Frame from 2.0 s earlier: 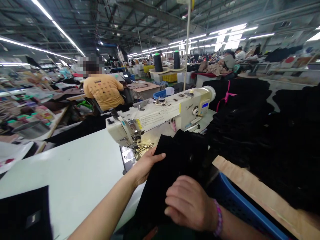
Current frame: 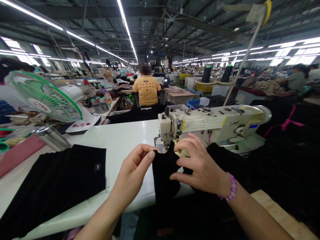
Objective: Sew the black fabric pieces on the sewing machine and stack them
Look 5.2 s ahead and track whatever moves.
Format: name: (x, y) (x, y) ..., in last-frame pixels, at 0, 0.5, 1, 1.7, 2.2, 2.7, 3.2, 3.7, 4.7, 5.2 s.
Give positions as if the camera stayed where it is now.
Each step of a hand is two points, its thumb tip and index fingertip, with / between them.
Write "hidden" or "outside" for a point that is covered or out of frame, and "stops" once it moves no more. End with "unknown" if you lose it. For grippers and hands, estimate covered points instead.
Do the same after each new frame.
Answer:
black fabric piece with small label: (166, 180) (166, 174) (164, 171) (168, 181) (159, 178) (186, 183) (181, 192) (180, 184) (179, 190) (180, 196)
left hand: (154, 151)/(156, 154) (138, 145)/(139, 146) (136, 147)/(136, 150) (167, 146)/(169, 150) (152, 134)/(152, 136) unknown
right hand: (171, 181)/(180, 171) (187, 151)/(186, 153) (185, 148)/(185, 143) (175, 167)/(175, 154) (172, 192)/(175, 198) (200, 167)/(188, 163) (208, 180)/(195, 181) (180, 164)/(182, 158) (182, 167)/(180, 168) (180, 170)/(179, 169)

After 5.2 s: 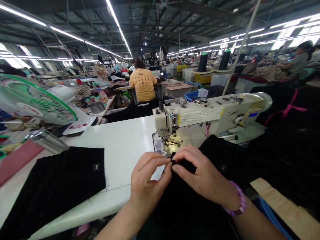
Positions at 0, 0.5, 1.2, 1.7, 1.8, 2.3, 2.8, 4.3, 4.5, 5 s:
black fabric piece with small label: (175, 193) (162, 184) (176, 190) (164, 181) (164, 181) (160, 175) (159, 174) (160, 171) (157, 171) (156, 171)
left hand: (168, 163)/(172, 164) (134, 156)/(131, 157) (166, 164)/(172, 158) (163, 147)/(163, 150) (162, 146)/(162, 149) (161, 144)/(162, 146) (162, 142)/(162, 145) (154, 211)/(151, 213) (149, 209)/(151, 211) (151, 207)/(153, 209)
right hand: (174, 167)/(174, 165) (183, 160)/(181, 161) (173, 163)/(170, 158) (171, 170)/(170, 161) (171, 170)/(170, 161) (172, 170)/(166, 165) (171, 168)/(165, 163) (156, 200)/(151, 202) (159, 200)/(149, 200) (157, 203)/(149, 201)

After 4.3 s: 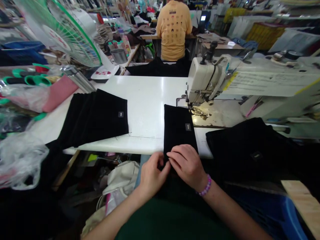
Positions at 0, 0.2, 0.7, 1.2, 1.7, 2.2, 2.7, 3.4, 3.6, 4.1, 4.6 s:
black fabric piece with small label: (179, 133) (176, 133) (174, 133) (180, 136) (182, 136) (183, 134) (184, 130) (181, 116) (182, 111) (182, 101) (181, 92)
left hand: (166, 162)/(163, 163) (163, 160)/(164, 162) (166, 160)/(167, 162) (163, 155)/(163, 164) (161, 154)/(161, 164) (193, 154)/(193, 153) (194, 150)/(195, 146) (190, 134)/(194, 126) (191, 135)/(193, 134) (190, 125)/(190, 127) (189, 112)/(186, 117)
right hand: (172, 156)/(166, 155) (175, 157)/(166, 154) (173, 159)/(165, 155) (194, 151)/(194, 154) (195, 148)/(195, 158) (199, 148)/(195, 157) (201, 152)/(196, 153) (194, 142)/(192, 144) (193, 137)/(191, 138) (192, 128)/(189, 128) (193, 127)/(191, 127)

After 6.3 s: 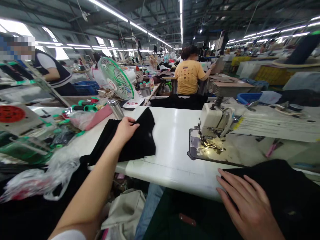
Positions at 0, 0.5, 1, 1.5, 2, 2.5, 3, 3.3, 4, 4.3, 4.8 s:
black fabric piece with small label: (140, 127) (130, 136) stops
black fabric piece with small label: (275, 197) (275, 197) (263, 187) (240, 181) (205, 151) (201, 148) (210, 182) (208, 175) (217, 176) (213, 178) (217, 181)
left hand: (140, 126)/(136, 122) (191, 158)/(187, 143) (251, 176)/(239, 169) (229, 158)/(224, 152) (188, 140)/(181, 135) (168, 140)/(171, 138) (218, 160)/(219, 152) (224, 147)/(219, 158) (225, 154)/(231, 160) (224, 147)/(222, 159) (225, 156)/(233, 155)
right hand: (224, 194)/(216, 182) (247, 197)/(251, 188) (260, 194)/(254, 183) (282, 168)/(281, 151) (256, 153)/(257, 148) (267, 161)/(270, 161) (251, 172)/(252, 175) (241, 171)/(250, 175) (231, 160)/(240, 165) (233, 160)/(234, 162) (240, 159)/(237, 162)

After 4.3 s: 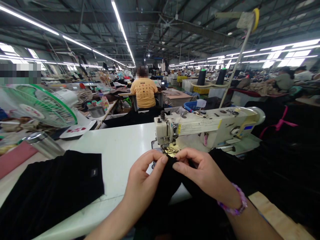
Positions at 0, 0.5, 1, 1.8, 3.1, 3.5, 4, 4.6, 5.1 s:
black fabric piece with small label: (169, 187) (172, 189) (173, 197) (162, 182) (157, 189) (157, 185) (156, 183) (157, 182) (157, 177)
left hand: (165, 158)/(167, 168) (167, 165)/(171, 162) (166, 164)/(169, 166) (131, 159)/(127, 159) (160, 155)/(160, 158) (161, 152)/(161, 154) (161, 151)/(160, 154) (158, 152)/(158, 148) (145, 223)/(143, 212)
right hand: (173, 166)/(175, 166) (176, 163)/(176, 166) (174, 164)/(173, 169) (183, 156)/(178, 149) (169, 183)/(165, 176) (168, 180)/(165, 171) (168, 179)/(165, 171) (169, 177)/(166, 170) (155, 208)/(148, 208)

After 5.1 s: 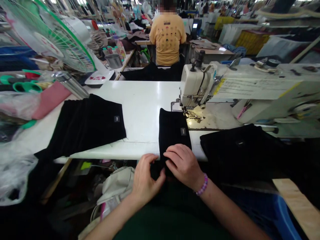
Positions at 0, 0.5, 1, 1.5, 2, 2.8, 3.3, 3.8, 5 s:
black fabric piece with small label: (174, 135) (171, 136) (170, 137) (175, 141) (175, 140) (175, 136) (174, 130) (173, 125) (171, 104)
left hand: (158, 165)/(158, 158) (156, 160)/(158, 166) (157, 163)/(159, 171) (161, 163)/(160, 174) (163, 165)/(160, 173) (187, 157)/(189, 155) (188, 147)/(192, 140) (186, 139)/(189, 131) (184, 122)/(184, 124)
right hand: (169, 158)/(162, 157) (167, 161)/(160, 159) (165, 163)/(156, 161) (192, 153)/(192, 147) (192, 152)/(191, 160) (196, 155)/(192, 158) (193, 156)/(190, 160) (190, 150)/(188, 155) (187, 134)/(185, 131)

